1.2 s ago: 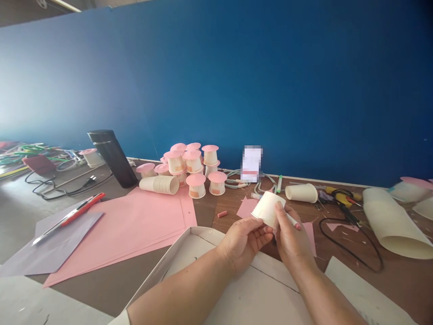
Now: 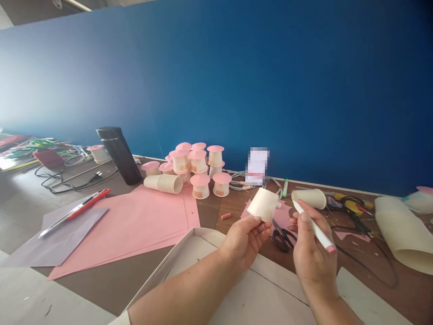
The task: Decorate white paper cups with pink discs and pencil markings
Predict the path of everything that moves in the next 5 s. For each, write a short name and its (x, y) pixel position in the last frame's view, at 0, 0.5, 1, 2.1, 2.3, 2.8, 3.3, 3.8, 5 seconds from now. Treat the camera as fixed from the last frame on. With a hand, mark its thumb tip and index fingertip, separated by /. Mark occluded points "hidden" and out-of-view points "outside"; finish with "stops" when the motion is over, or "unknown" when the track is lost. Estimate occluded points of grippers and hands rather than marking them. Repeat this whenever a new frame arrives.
white marker with pink end: (315, 227) (304, 239) (300, 238) stops
right hand: (304, 213)/(299, 204) (279, 223)/(279, 215) (276, 223)/(277, 219) stops

